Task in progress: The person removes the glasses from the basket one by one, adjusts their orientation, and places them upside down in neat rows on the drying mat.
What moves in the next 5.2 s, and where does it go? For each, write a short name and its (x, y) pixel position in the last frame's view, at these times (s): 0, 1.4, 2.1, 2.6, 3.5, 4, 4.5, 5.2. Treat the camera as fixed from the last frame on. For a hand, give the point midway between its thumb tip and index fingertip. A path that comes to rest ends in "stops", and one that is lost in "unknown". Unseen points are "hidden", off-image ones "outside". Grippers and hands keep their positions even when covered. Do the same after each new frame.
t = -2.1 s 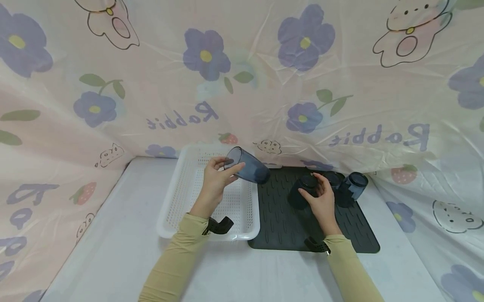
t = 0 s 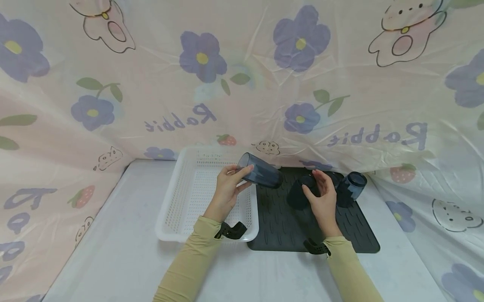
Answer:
translucent dark blue glass: (260, 171) (266, 171) (270, 174) (271, 175) (273, 178) (276, 177) (282, 178) (286, 179)
left hand: (246, 167) (250, 166) (254, 169) (255, 171) (256, 174) (255, 177) (246, 176) (232, 172)
right hand: (313, 179) (305, 177) (296, 178) (288, 181) (292, 179) (296, 176) (305, 173) (305, 172)

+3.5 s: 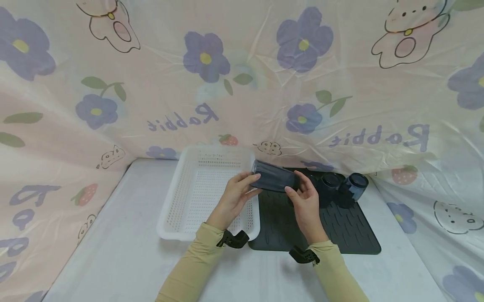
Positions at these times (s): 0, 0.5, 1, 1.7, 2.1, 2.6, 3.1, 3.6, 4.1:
translucent dark blue glass: (275, 178) (278, 177) (284, 178) (288, 179) (287, 181) (284, 184) (282, 187) (279, 190) (279, 190)
left hand: (258, 174) (257, 177) (248, 176) (235, 172) (232, 172) (224, 171) (206, 168) (203, 167) (198, 166)
right hand: (293, 180) (298, 177) (307, 173) (306, 173) (302, 174) (294, 177) (289, 180) (285, 181) (284, 181)

